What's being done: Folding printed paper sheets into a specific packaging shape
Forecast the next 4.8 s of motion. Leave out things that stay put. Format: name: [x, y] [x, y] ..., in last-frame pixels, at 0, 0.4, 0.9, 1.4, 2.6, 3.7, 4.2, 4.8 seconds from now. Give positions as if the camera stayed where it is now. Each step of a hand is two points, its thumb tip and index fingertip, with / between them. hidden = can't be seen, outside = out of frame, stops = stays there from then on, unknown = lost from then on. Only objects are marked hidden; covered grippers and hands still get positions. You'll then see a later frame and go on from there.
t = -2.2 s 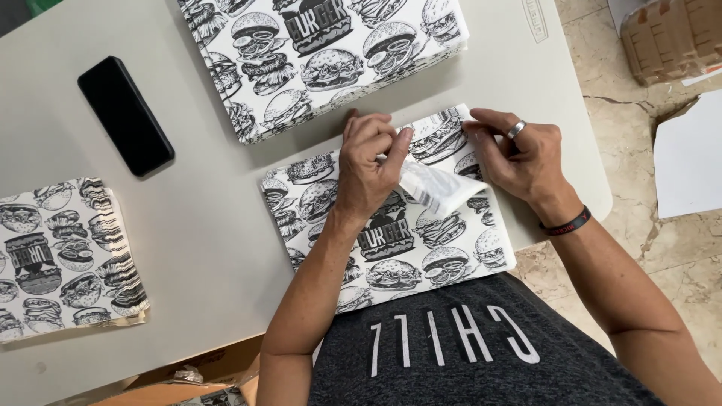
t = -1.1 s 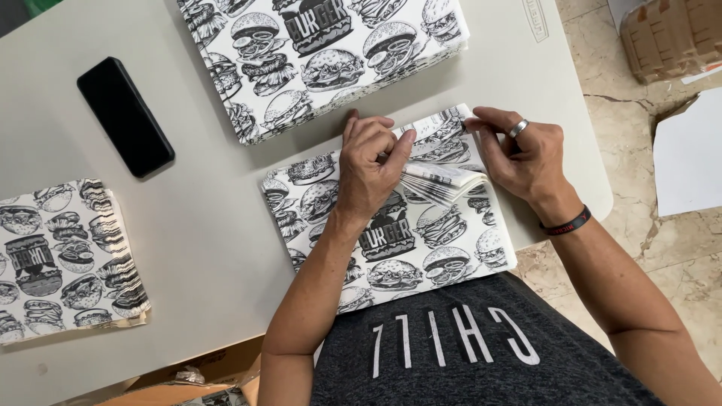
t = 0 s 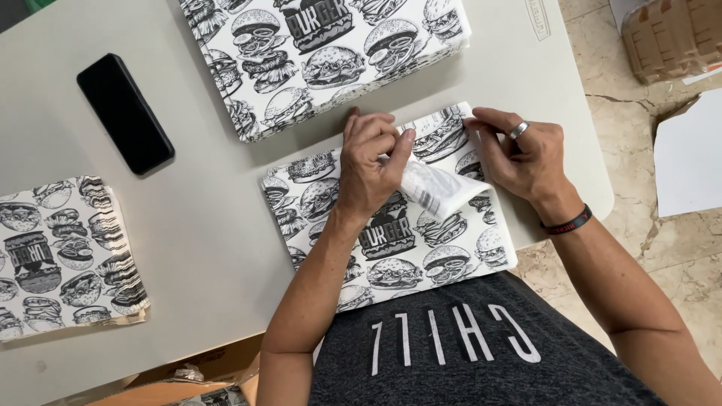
right hand: [483, 127]/[471, 111] [471, 134]/[460, 122] [487, 126]/[475, 108] [475, 135]/[458, 121] [483, 130]/[468, 112] [460, 149]/[462, 151] [460, 160]/[461, 162] [468, 139]/[453, 122]

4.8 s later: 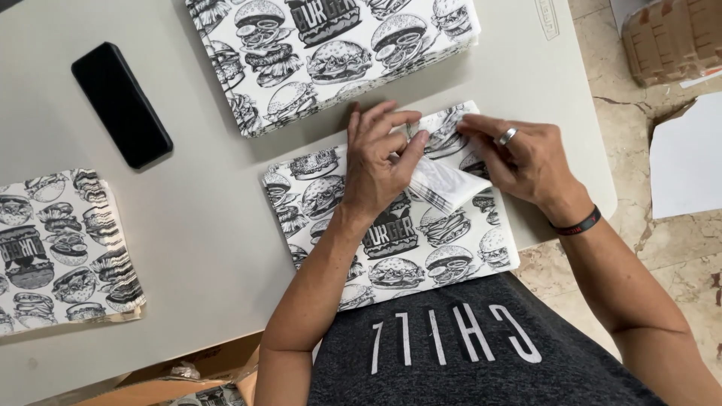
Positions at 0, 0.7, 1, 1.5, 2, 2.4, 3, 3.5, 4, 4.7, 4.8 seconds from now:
left hand: [428, 136]/[405, 162] [427, 137]/[404, 163] [426, 135]/[407, 150] [427, 133]/[402, 163] [424, 134]/[399, 164] [419, 132]/[403, 163] [422, 134]/[399, 164] [434, 148]/[428, 126] [435, 148]/[436, 127] [436, 150]/[434, 152] [426, 154]/[425, 157]
right hand: [474, 139]/[459, 121] [482, 128]/[466, 110] [499, 120]/[486, 103] [483, 126]/[465, 109] [490, 128]/[472, 112] [490, 125]/[473, 106] [473, 142]/[473, 124] [468, 144]/[471, 147] [463, 142]/[474, 143] [458, 147]/[468, 144] [476, 131]/[473, 125]

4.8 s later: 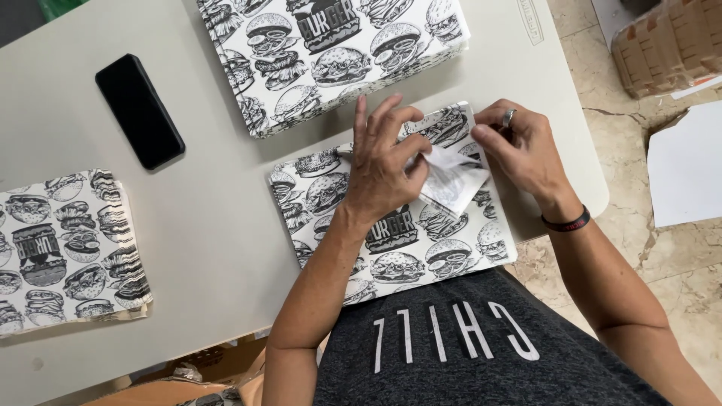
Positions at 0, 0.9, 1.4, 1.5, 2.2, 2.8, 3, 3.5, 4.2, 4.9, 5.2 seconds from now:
left hand: [424, 150]/[424, 153] [432, 152]/[432, 138] [435, 160]/[435, 161] [439, 173]/[438, 170] [432, 157]/[429, 156] [448, 173]/[443, 165] [441, 157]/[446, 134] [431, 157]/[433, 156] [409, 136]/[399, 156] [413, 131]/[407, 158] [413, 133]/[400, 157]
right hand: [470, 125]/[468, 122] [461, 142]/[466, 145] [462, 136]/[463, 137] [465, 136]/[463, 138] [463, 143]/[467, 144] [460, 137]/[464, 140] [462, 141]/[468, 144] [466, 139]/[469, 140] [479, 190]/[452, 162] [482, 166]/[444, 141] [486, 190]/[441, 156]

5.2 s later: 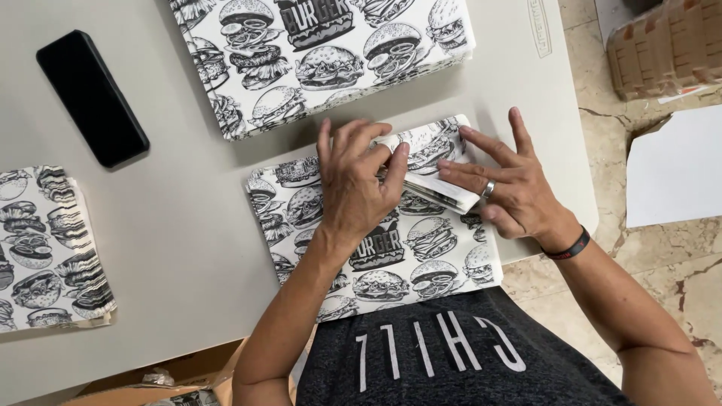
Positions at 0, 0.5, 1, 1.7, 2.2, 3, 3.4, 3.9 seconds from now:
left hand: [407, 148]/[391, 169] [404, 154]/[385, 173] [393, 162]/[394, 185] [408, 166]/[392, 184] [409, 162]/[387, 191] [410, 162]/[395, 190] [412, 162]/[391, 180] [411, 159]/[391, 187]
right hand: [482, 218]/[436, 173] [474, 256]/[440, 189] [518, 184]/[487, 133] [495, 193]/[465, 151] [476, 153]/[468, 134] [476, 151]/[467, 135] [487, 149]/[474, 132] [477, 154]/[462, 142]

